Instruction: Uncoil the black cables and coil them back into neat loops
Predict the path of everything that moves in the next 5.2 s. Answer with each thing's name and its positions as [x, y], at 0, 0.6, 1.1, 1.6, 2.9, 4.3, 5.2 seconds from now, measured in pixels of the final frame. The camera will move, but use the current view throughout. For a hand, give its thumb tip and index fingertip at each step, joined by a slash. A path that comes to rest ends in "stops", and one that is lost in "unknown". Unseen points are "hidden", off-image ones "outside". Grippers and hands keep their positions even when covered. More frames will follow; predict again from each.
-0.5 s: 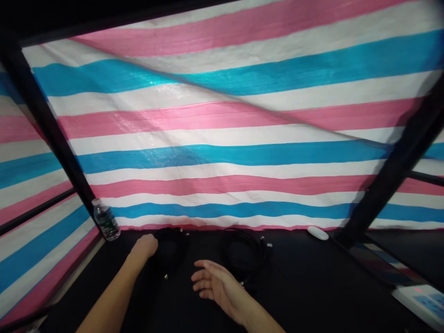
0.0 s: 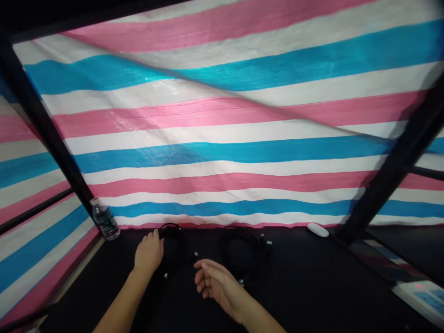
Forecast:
black cable: [171, 248] [171, 250] [169, 251] [168, 250] [169, 251] [167, 253] [163, 254]
black cable: [244, 252] [244, 252] [244, 252] [244, 252] [244, 252] [258, 247] [250, 253]
left hand: [161, 238]/[158, 231] [150, 249]/[164, 243] [153, 271]/[162, 257] [165, 262]/[171, 261] [160, 239]/[155, 235] [182, 269]/[182, 256] [183, 269]/[183, 256]
right hand: [202, 264]/[196, 268] [199, 270]/[194, 277] [198, 270]/[194, 278] [199, 270]/[195, 278] [199, 270]/[196, 278] [252, 239]/[253, 239] [251, 244]/[253, 248]

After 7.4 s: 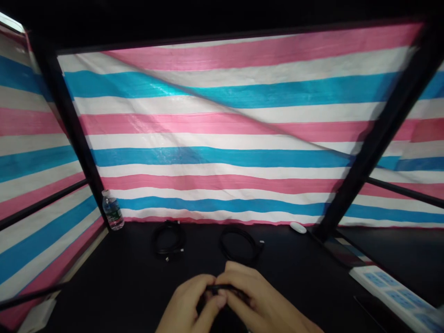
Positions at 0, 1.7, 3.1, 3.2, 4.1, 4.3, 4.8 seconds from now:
black cable: [223, 301] [229, 249] [242, 208] [237, 222] [239, 170] [183, 307] [215, 300]

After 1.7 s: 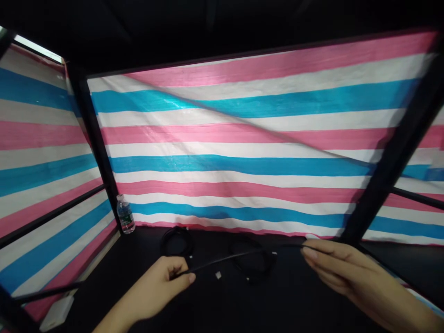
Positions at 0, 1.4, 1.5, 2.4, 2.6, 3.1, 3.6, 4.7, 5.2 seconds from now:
black cable: [239, 256] [252, 216] [247, 230] [248, 178] [193, 312] [226, 310] [231, 293] [233, 286] [225, 281]
left hand: [196, 274]/[178, 286] [135, 250]/[118, 266] [114, 242]/[103, 261] [101, 251]/[101, 253] [136, 243]/[139, 248] [155, 251]/[157, 255] [153, 258]/[151, 260] [142, 260]/[138, 263] [149, 254]/[147, 260]

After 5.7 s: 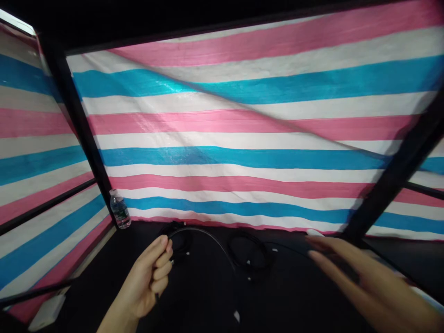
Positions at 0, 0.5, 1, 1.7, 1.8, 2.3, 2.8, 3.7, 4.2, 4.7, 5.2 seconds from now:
black cable: [222, 250] [226, 220] [216, 231] [237, 276] [227, 274] [220, 263] [219, 269] [217, 253] [221, 261] [221, 266] [211, 264]
left hand: [169, 237]/[168, 249] [194, 260]/[190, 276] [183, 244]/[180, 266] unknown

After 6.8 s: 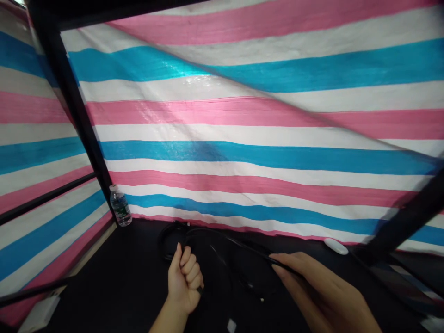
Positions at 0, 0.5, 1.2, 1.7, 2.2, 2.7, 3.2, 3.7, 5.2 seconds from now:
black cable: [215, 254] [209, 272] [208, 257] [199, 258] [221, 254] [227, 286] [235, 280] [254, 281] [269, 257]
left hand: [179, 244]/[181, 266] [174, 247]/[178, 268] [175, 241]/[179, 262] [175, 247]/[180, 265] [209, 254]/[215, 270] [234, 269]/[222, 282] [212, 245]/[222, 260] [209, 272]/[207, 289] [196, 264]/[217, 259]

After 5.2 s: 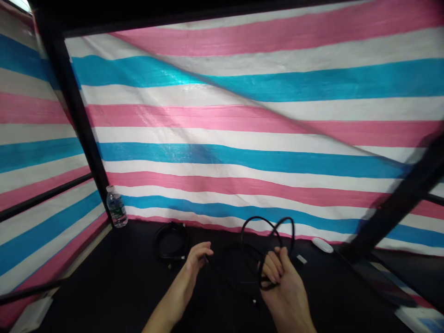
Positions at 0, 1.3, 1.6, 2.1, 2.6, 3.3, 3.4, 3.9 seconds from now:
black cable: [258, 253] [234, 281] [229, 279] [225, 288] [223, 268] [213, 279] [211, 279] [182, 239]
left hand: [191, 260]/[211, 256] [209, 255]/[208, 252] [210, 256]/[201, 239] [233, 283]/[228, 291] [203, 250]/[198, 275] [205, 255]/[197, 267] [200, 255]/[195, 261] [169, 232]/[166, 225]
right hand: [281, 244]/[278, 255] [243, 253]/[233, 263] [234, 265]/[234, 279] [223, 286]/[225, 286] [228, 245]/[233, 260] [218, 260]/[217, 265] [219, 258]/[216, 256] [183, 216]/[184, 216]

